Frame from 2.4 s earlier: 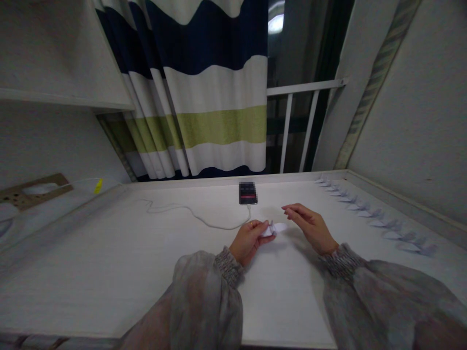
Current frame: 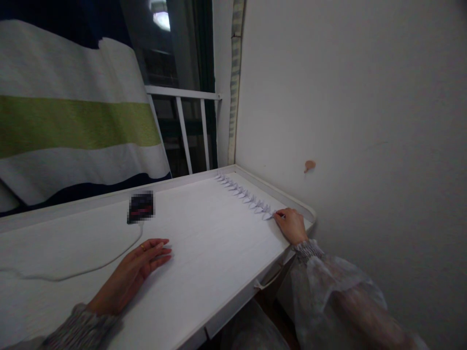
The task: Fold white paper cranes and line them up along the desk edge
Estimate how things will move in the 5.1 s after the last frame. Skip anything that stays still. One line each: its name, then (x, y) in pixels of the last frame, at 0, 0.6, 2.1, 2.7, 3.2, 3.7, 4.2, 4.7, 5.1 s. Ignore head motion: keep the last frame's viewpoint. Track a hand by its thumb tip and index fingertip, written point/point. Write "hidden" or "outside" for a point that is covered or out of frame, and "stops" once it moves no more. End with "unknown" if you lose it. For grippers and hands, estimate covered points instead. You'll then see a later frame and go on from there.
white square paper sheet: hidden hidden outside (93, 267) (148, 238) (151, 235) (153, 238) (160, 245) (158, 239)
left hand: (164, 248)/(165, 243) (163, 247)/(165, 242) outside (93, 258)/(70, 239) (133, 235)/(127, 223) (139, 236)/(148, 231) (130, 232)/(142, 226) (153, 242)/(148, 229) (146, 238)/(132, 226)
right hand: (275, 214)/(274, 217) (275, 215)/(275, 214) (128, 263)/(123, 268) (120, 258)/(127, 244) (149, 241)/(151, 240) (155, 231)/(154, 233) (160, 238)/(150, 240) (153, 239)/(155, 241) (150, 233)/(158, 235)

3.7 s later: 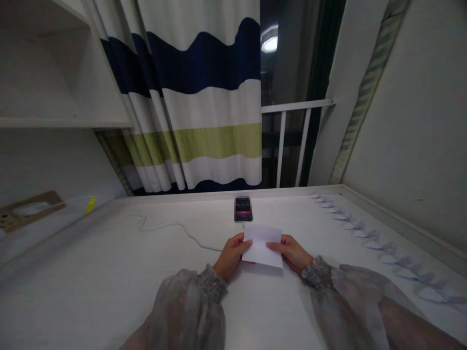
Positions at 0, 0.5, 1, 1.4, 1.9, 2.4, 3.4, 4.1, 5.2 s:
white square paper sheet: (263, 245) (264, 248) (267, 257) (268, 252) (268, 251) (268, 251) (277, 264) (278, 264) (274, 262)
left hand: (255, 242)/(258, 238) (250, 236)/(252, 231) (264, 253)/(256, 235) (260, 247)/(246, 228) (257, 242)/(247, 229) (257, 241)/(248, 229) (265, 250)/(256, 236) (266, 249)/(256, 238) (260, 245)/(257, 247)
right hand: (267, 244)/(263, 243) (269, 251)/(261, 248) (264, 249)/(262, 250) (266, 245)/(267, 247) (266, 244)/(267, 246) (266, 243)/(268, 245) (269, 239)/(267, 246) (269, 239)/(267, 248) (266, 242)/(268, 253)

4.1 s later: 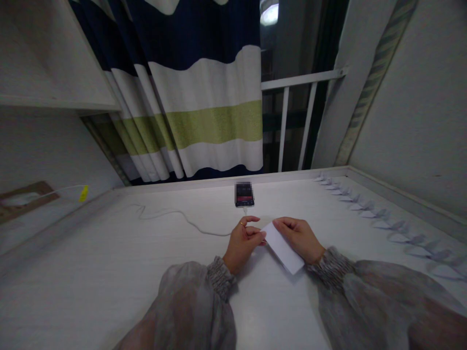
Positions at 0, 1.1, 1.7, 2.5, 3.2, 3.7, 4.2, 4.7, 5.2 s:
white square paper sheet: (282, 247) (278, 245) (276, 254) (267, 242) (262, 231) (268, 244) (254, 221) (266, 241) (275, 235)
left hand: (269, 233)/(259, 222) (263, 229)/(259, 231) (264, 231)/(262, 235) (253, 225)/(252, 228) (247, 219)/(247, 220) (259, 226)/(258, 228) (239, 215)/(238, 216) (262, 229)/(260, 229) (258, 227)/(257, 229)
right hand: (272, 222)/(271, 232) (269, 226)/(272, 237) (265, 237)/(270, 246) (267, 230)/(270, 241) (275, 216)/(271, 217) (264, 229)/(261, 233) (279, 216)/(278, 223) (271, 227)/(271, 233) (280, 222)/(281, 226)

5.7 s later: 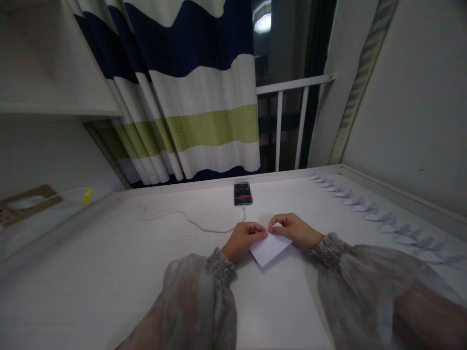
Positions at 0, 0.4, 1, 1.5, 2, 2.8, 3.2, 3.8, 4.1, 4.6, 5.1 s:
white square paper sheet: (269, 248) (262, 224) (264, 233) (265, 225) (267, 228) (267, 229) (266, 228) (268, 231) (269, 231) (269, 236) (264, 233)
left hand: (270, 235)/(267, 235) (256, 218)/(252, 220) (259, 221)/(257, 221) (263, 223)/(262, 221) (265, 228)/(266, 227) (264, 226)/(265, 226) (262, 224)/(265, 223) (263, 226)/(263, 225) (263, 227)/(263, 227) (266, 229)/(263, 230) (261, 225)/(257, 228)
right hand: (268, 230)/(269, 229) (262, 225)/(259, 218) (265, 226)/(258, 222) (273, 227)/(257, 216) (268, 219)/(267, 223) (267, 219)/(267, 223) (267, 219)/(267, 223) (267, 220)/(267, 225) (268, 220)/(267, 226) (267, 222)/(266, 231) (265, 222)/(264, 231)

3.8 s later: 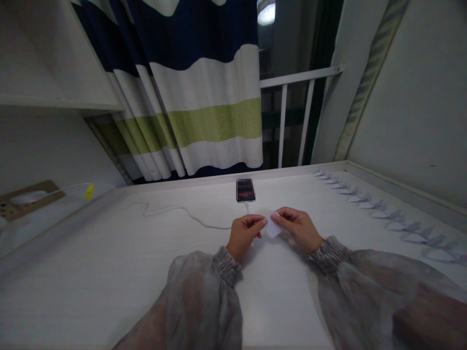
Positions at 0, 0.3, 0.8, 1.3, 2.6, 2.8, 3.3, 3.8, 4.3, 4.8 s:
white square paper sheet: (272, 227) (273, 227) (273, 232) (268, 229) (265, 235) (266, 238) (256, 228) (272, 228) (265, 235) (264, 234)
left hand: (268, 221)/(267, 220) (268, 222)/(267, 222) (270, 225)/(267, 226) (265, 221)/(261, 224) (261, 220)/(257, 225) (267, 222)/(261, 228) (252, 214)/(250, 219) (265, 218)/(269, 217) (261, 223)/(263, 223) (264, 222)/(265, 226)
right hand: (272, 216)/(272, 221) (273, 216)/(271, 221) (271, 218)/(270, 227) (270, 218)/(269, 227) (266, 222)/(264, 225) (264, 225)/(265, 235) (273, 216)/(271, 221) (271, 217)/(272, 218) (267, 219)/(267, 222) (271, 220)/(264, 219)

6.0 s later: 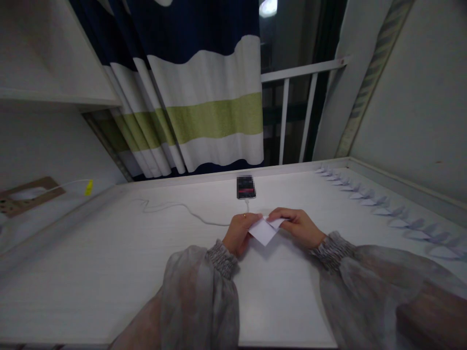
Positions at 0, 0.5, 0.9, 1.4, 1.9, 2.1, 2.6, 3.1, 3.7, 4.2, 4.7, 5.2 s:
white square paper sheet: (265, 230) (265, 233) (265, 233) (266, 234) (267, 235) (267, 236) (266, 236) (265, 235) (263, 229) (263, 230) (264, 241) (264, 242)
left hand: (264, 216)/(261, 224) (267, 219)/(265, 221) (267, 218)/(265, 222) (268, 219)/(267, 224) (269, 221)/(266, 223) (269, 222)/(266, 224) (270, 222)/(265, 225) (270, 221)/(265, 224) (264, 218)/(260, 220) (266, 219)/(262, 218) (272, 226)/(271, 227) (272, 225)/(270, 227)
right hand: (275, 223)/(268, 223) (270, 219)/(264, 218) (269, 219)/(269, 228) (269, 220)/(271, 229) (270, 220)/(271, 231) (270, 222)/(271, 231) (268, 222)/(274, 233) (271, 221)/(276, 232) (278, 222)/(274, 221) (274, 217)/(273, 221) (272, 225)/(274, 230) (273, 224)/(273, 229)

